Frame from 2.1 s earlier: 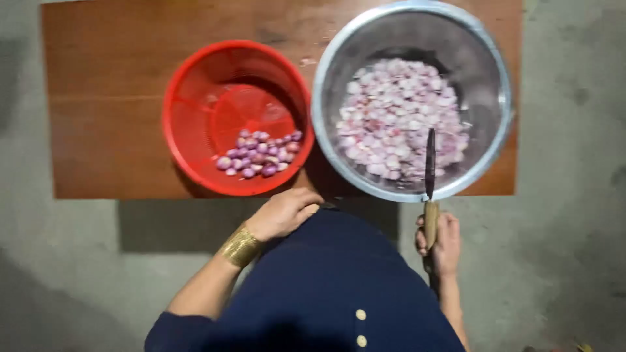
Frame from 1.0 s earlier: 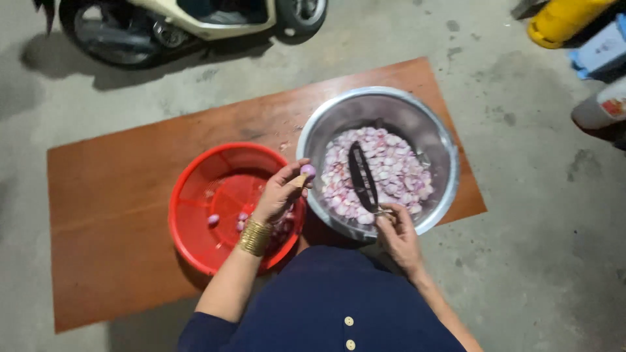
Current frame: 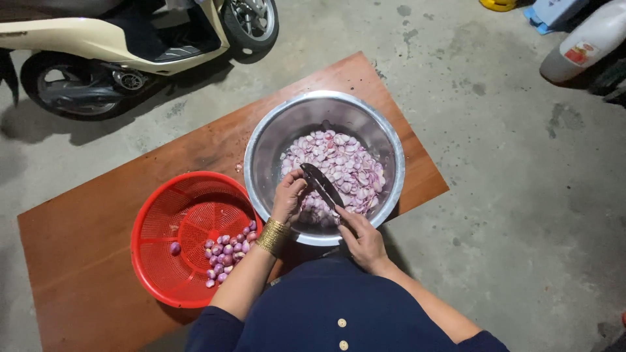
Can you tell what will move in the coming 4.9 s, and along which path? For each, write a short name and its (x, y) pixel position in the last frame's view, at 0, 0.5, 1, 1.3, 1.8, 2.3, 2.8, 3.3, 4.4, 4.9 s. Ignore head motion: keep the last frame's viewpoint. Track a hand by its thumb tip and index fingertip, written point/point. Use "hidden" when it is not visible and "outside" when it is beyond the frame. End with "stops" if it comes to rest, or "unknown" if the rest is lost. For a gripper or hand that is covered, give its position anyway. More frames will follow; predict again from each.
dark-bladed knife with wooden handle: (331, 198) (322, 194) (319, 179) (317, 189) (319, 180) (320, 171) (317, 171) (314, 180) (317, 182) (351, 188)
peeled purple shallot: (305, 182) (295, 182) (309, 183) (290, 180) (303, 182) (308, 179) (306, 175) (291, 176) (313, 172) (322, 164)
left hand: (307, 181)/(305, 171) (297, 181)/(296, 174) (313, 190)/(308, 183) (293, 179)/(290, 174) (305, 183)/(302, 179) (308, 182)/(305, 176) (305, 176)/(302, 169) (290, 179)/(289, 169) (301, 171)/(301, 172) (300, 162)/(300, 162)
right hand: (341, 228)/(336, 207) (335, 222)/(328, 203) (329, 201)/(327, 189) (329, 216)/(323, 199) (329, 204)/(323, 187) (329, 192)/(324, 175) (327, 192)/(321, 175) (327, 207)/(319, 189) (328, 205)/(321, 188) (361, 199)/(359, 189)

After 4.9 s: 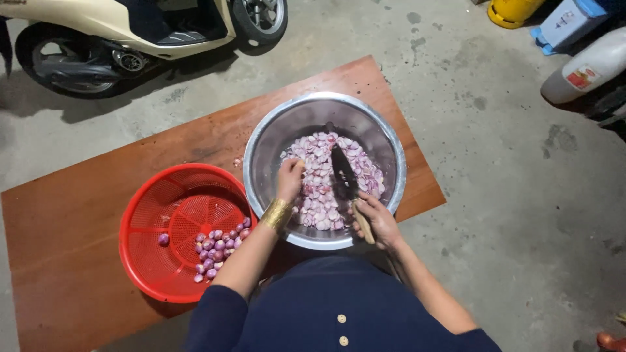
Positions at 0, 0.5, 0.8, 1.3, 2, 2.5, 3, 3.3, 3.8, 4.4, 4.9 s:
dark-bladed knife with wooden handle: (349, 190) (370, 194) (329, 186) (298, 198) (308, 188) (307, 187) (308, 177) (307, 181) (312, 186) (312, 176) (318, 176)
peeled purple shallot: (321, 163) (330, 156) (314, 172) (281, 187) (290, 181) (288, 179) (302, 181) (297, 183) (291, 175) (302, 176) (306, 172)
left hand: (299, 159)/(299, 159) (331, 157)/(330, 153) (314, 175)/(315, 170) (275, 181)/(276, 178) (288, 178)/(293, 176) (281, 174)/(284, 172) (299, 178)/(305, 178) (294, 176)/(296, 178) (284, 173)/(287, 168) (300, 170)/(302, 172) (299, 165)/(300, 166)
right hand: (358, 202)/(357, 192) (374, 213)/(375, 201) (337, 208)/(338, 192) (313, 220)/(309, 204) (321, 215)/(313, 198) (317, 214)/(310, 197) (320, 202)/(314, 185) (316, 205)/(311, 188) (322, 213)/(316, 195) (321, 201)/(317, 184) (329, 203)/(325, 185)

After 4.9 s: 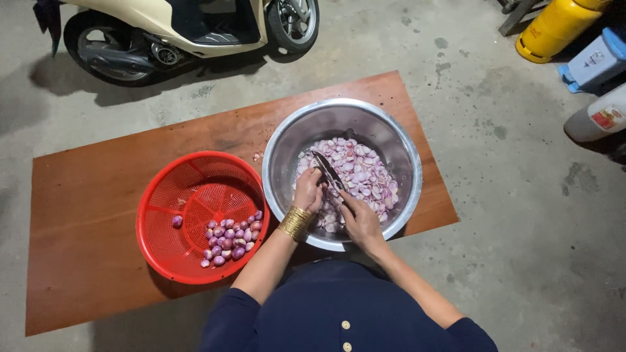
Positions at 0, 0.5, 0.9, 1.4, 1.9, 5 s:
left hand: (316, 169)/(317, 170) (317, 170)/(315, 165) (312, 168)/(308, 160) (321, 174)/(315, 168) (324, 183)/(316, 177) (306, 163)/(308, 163)
right hand: (342, 207)/(340, 190) (341, 208)/(339, 192) (342, 217)/(340, 200) (345, 212)/(343, 194) (340, 205)/(337, 188) (359, 194)/(353, 179)

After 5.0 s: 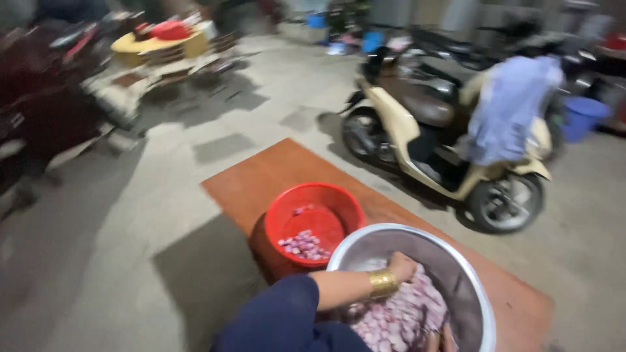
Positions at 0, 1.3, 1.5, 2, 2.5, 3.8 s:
dark-bladed knife with wooden handle: hidden (405, 323) (403, 306) (399, 299) (405, 306) (390, 283)
peeled purple shallot: hidden (388, 306) (389, 285) hidden hidden hidden
peeled purple shallot: hidden hidden hidden hidden (326, 220) (376, 259)
left hand: (411, 273)/(412, 274) (389, 304)/(385, 303) (388, 286)/(385, 286) (390, 273)/(387, 275) (330, 232)/(332, 233) (373, 254)/(376, 257)
right hand: (417, 334)/(427, 322) outside/(411, 346) (403, 342)/(410, 324) (398, 314)/(404, 304) (400, 332)/(407, 325) (382, 307)/(393, 297)

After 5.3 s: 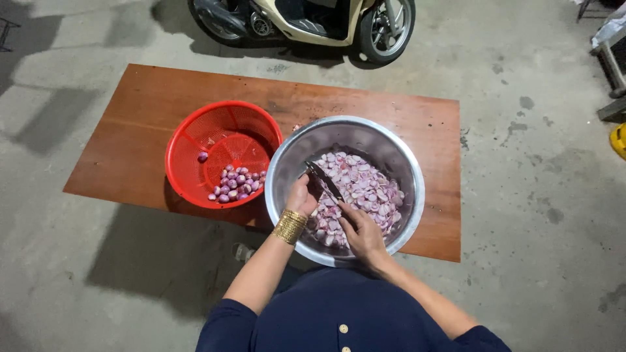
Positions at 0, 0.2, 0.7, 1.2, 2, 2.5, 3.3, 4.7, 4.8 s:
dark-bladed knife with wooden handle: (333, 191) (339, 179) (333, 180) (342, 179) (344, 183) (352, 177) (345, 185) (343, 180) (344, 180)
peeled purple shallot: (312, 179) (330, 184) (319, 171) (334, 182) (326, 176) (338, 179) (327, 177) stops
left hand: (312, 172)/(318, 170) (326, 175)/(324, 179) (315, 166)/(322, 164) (331, 177)/(330, 178) (320, 170)/(320, 170) (335, 172)/(336, 172) (323, 173)/(326, 175) (329, 176)/(326, 168) (332, 177)/(328, 169)
right hand: (342, 218)/(340, 200) (344, 207)/(344, 190) (340, 207)/(340, 191) (346, 203)/(345, 188) (348, 209)/(346, 192) (353, 202)/(353, 187) (351, 213)/(350, 196) (351, 206)/(350, 190) (351, 205)/(350, 189)

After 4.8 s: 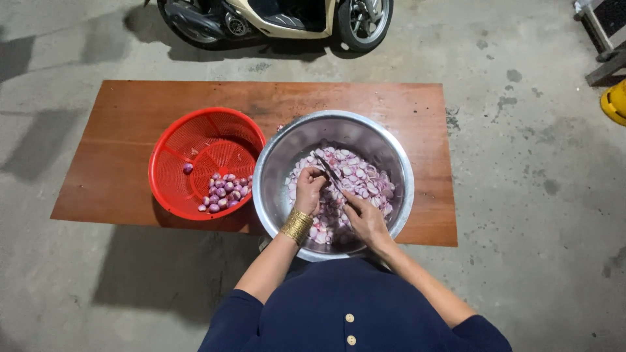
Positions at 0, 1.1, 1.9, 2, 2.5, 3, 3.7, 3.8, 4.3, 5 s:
dark-bladed knife with wooden handle: (335, 181) (338, 174) (337, 176) (337, 178) (347, 176) (354, 177) (351, 178) (352, 176) (355, 178) (341, 175)
peeled purple shallot: (323, 176) (332, 179) (333, 181) (335, 185) hidden hidden hidden hidden hidden hidden
peeled purple shallot: (188, 168) (188, 168) (188, 168) (188, 168) (188, 168) (188, 168) (188, 168) (188, 168) (189, 166) (230, 139)
left hand: (324, 178)/(319, 170) (335, 182)/(328, 176) (333, 180)/(328, 176) (338, 185)/(334, 182) (341, 191)/(339, 189) (331, 186)/(329, 186) (314, 184)/(315, 176) (308, 183)/(309, 173) (206, 170)/(207, 169) (227, 150)/(233, 140)
right hand: (345, 206)/(343, 190) (348, 196)/(345, 181) (346, 198)/(346, 188) (346, 198)/(347, 187) (365, 204)/(373, 176) (370, 206)/(381, 171) (366, 208)/(378, 174) (364, 206)/(378, 175) (366, 204)/(367, 194) (351, 204)/(353, 196)

